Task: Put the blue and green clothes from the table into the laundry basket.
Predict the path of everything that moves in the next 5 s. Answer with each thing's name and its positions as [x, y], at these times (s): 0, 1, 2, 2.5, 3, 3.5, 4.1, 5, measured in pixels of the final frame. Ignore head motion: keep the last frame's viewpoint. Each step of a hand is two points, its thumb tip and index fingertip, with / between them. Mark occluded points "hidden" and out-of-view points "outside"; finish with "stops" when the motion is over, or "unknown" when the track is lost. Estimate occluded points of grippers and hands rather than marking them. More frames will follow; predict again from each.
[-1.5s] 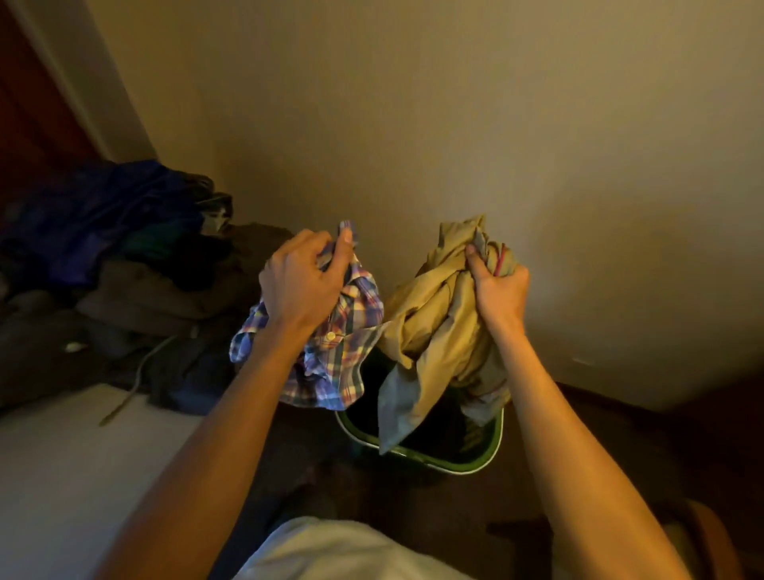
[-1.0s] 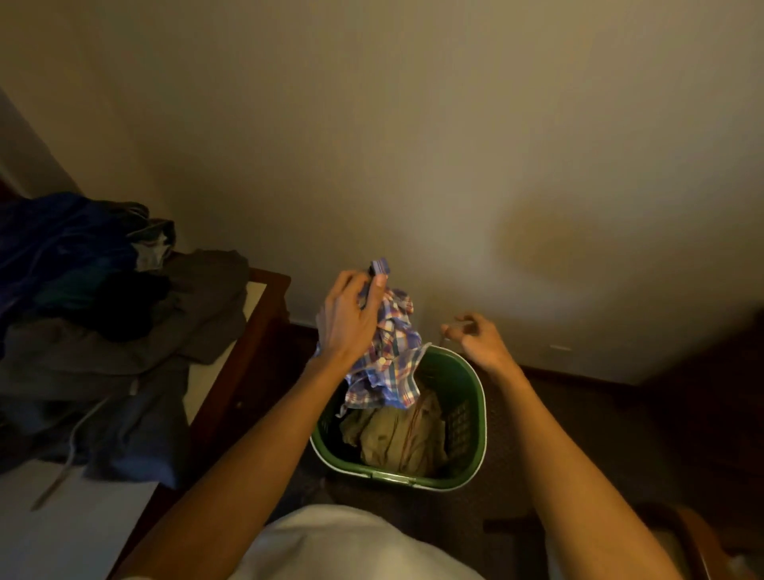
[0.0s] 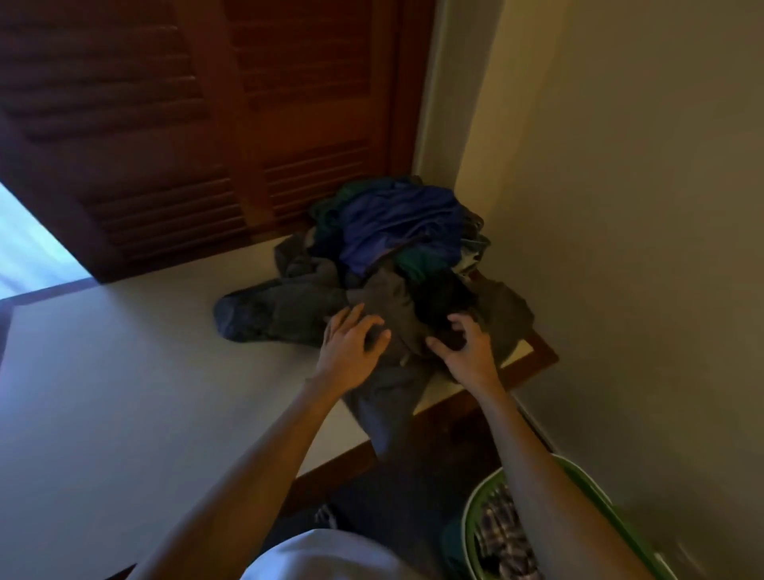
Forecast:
royal blue garment: [400, 224] [345, 232] [195, 350] [165, 356] [128, 364] [116, 423] [163, 396] [6, 440]
dark green garment: [426, 271] [426, 271] [426, 271] [313, 266] [190, 259] [190, 259] [174, 301] [122, 315]
gray pants with striped trim: hidden hidden [67, 198] [20, 222] outside outside outside outside
gray denim trousers: [277, 311] [256, 312] hidden hidden hidden hidden hidden [205, 373]
left hand: [387, 333]/[379, 316] [299, 340]/[284, 311] [208, 274]/[184, 264] unknown
right hand: [426, 337]/[444, 321] [358, 209]/[376, 209] [222, 252]/[243, 257] unknown

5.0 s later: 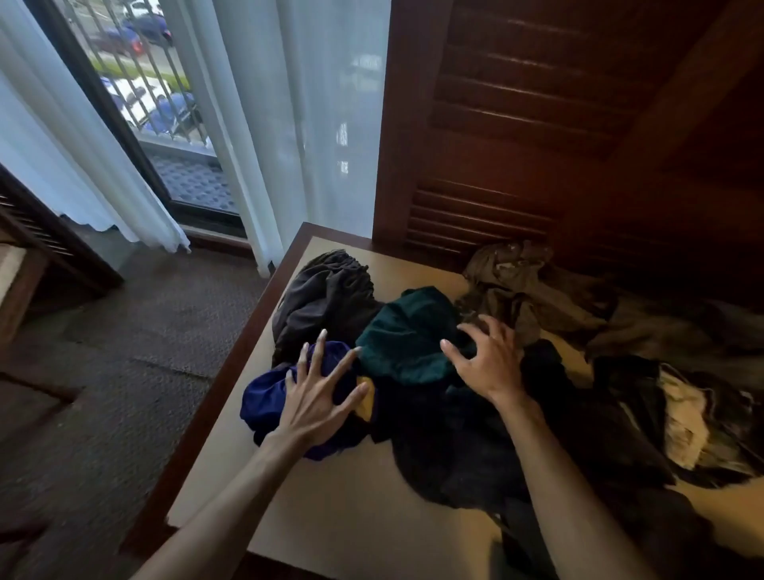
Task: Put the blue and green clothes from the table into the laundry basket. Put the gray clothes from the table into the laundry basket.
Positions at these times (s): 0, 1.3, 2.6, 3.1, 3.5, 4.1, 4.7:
royal blue garment: [292, 404] [390, 459] outside outside outside outside outside
dark green garment: [412, 335] [575, 459] hidden hidden outside outside hidden
left hand: [362, 385]/[357, 347] [589, 446]/[540, 459] unknown
right hand: [444, 343]/[454, 330] [599, 452]/[587, 478] unknown

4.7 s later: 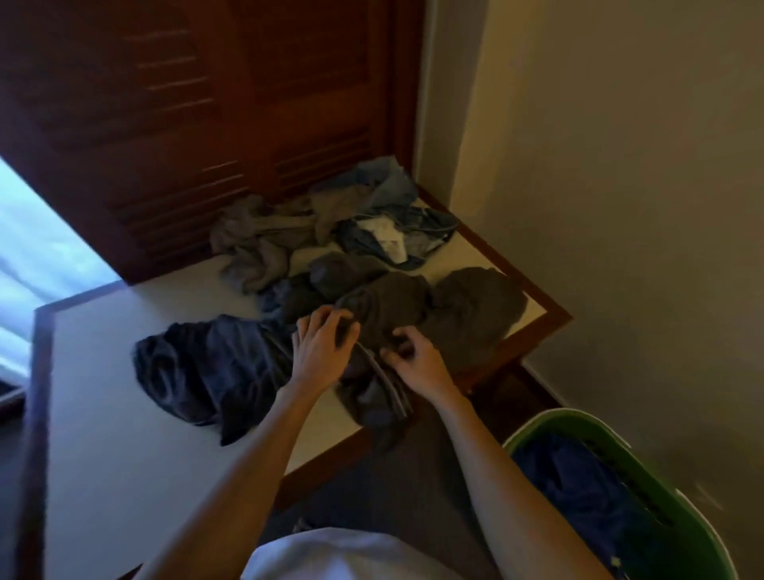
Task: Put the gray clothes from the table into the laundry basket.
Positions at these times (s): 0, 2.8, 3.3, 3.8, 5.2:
gray denim trousers: [316, 287] hidden [289, 331] [253, 327] [245, 326]
dark charcoal garment: [442, 311] [420, 265] stops
right hand: [378, 352]/[388, 338] [397, 230]/[412, 204] [274, 283]/[281, 275] [272, 362]/[268, 319] [239, 273]/[251, 238]

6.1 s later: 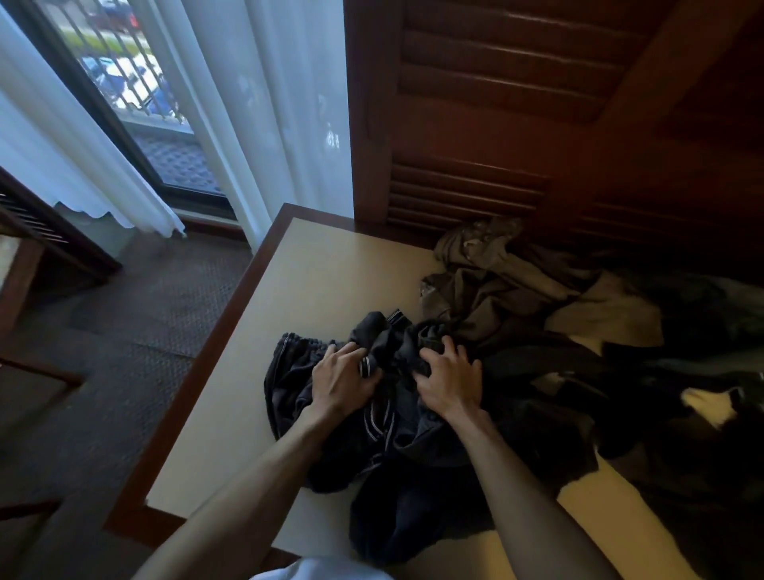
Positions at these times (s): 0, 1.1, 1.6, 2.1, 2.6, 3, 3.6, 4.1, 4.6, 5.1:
gray pants with striped trim: [328, 395] outside outside outside outside outside outside hidden hidden hidden
gray denim trousers: [424, 437] outside hidden outside outside hidden hidden hidden hidden hidden
taupe gray trousers: [525, 293] [525, 293] [525, 293] [525, 293] [525, 293] [525, 293] [525, 293] [525, 293] [521, 304] [486, 354]
dark charcoal garment: [657, 460] [657, 460] [657, 460] [657, 460] [657, 460] [657, 460] [657, 460] [657, 460] [718, 510] [604, 481]
left hand: [380, 369]/[366, 366] outside unknown

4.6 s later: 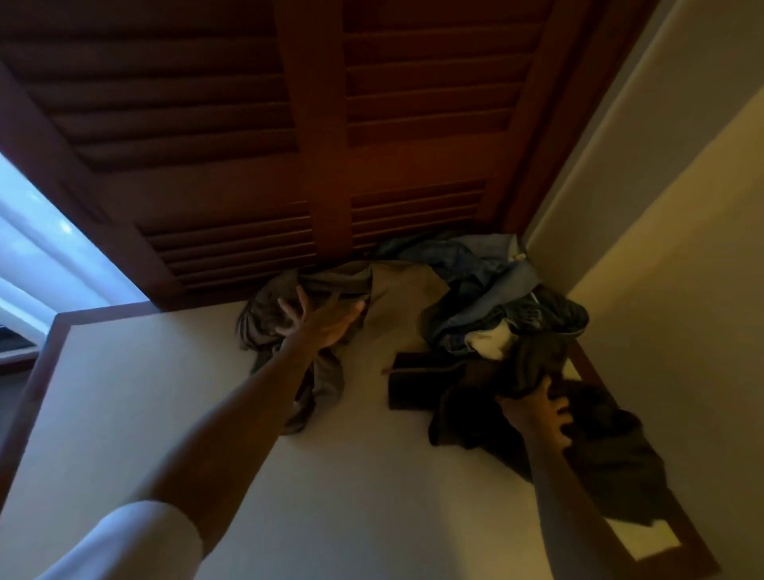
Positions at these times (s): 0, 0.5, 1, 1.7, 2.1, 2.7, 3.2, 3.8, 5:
taupe gray trousers: [328, 321] [313, 381] [256, 460] [263, 448] [261, 425] [310, 509] outside hidden outside
dark charcoal garment: [537, 419] [453, 444] [418, 480] [408, 440] [395, 419] [483, 539] outside hidden outside
left hand: [360, 303]/[339, 289] [341, 385]/[331, 371] [249, 408]/[241, 383] [323, 423]/[308, 393] [304, 369]/[299, 389] [340, 417]/[320, 425] outside unknown
right hand: [488, 392]/[546, 379] [398, 428]/[426, 389] [398, 436]/[434, 394] [365, 404]/[374, 405] [365, 363]/[374, 384] [430, 438]/[452, 461] unknown

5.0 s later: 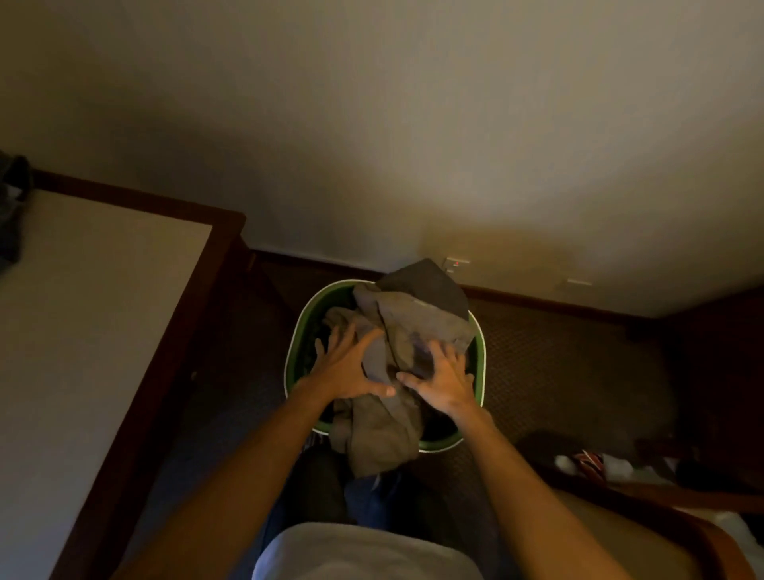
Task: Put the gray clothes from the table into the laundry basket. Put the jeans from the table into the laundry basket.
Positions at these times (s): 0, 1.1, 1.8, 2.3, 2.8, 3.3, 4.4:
taupe gray trousers: [388, 371] [391, 329] [391, 363] [389, 383] [389, 383] [389, 383] hidden
blue jeans: [12, 203] [12, 203] [12, 203] [12, 203] [12, 203] [12, 203] outside
left hand: [393, 393]/[378, 326] [396, 377]/[396, 335] [379, 377]/[385, 347] [367, 406]/[379, 355] [346, 370]/[332, 314] outside outside
right hand: [397, 377]/[422, 339] [386, 355]/[401, 324] [378, 379]/[387, 349] [373, 395]/[385, 355] [352, 348]/[369, 320] [46, 341]/[71, 285] outside

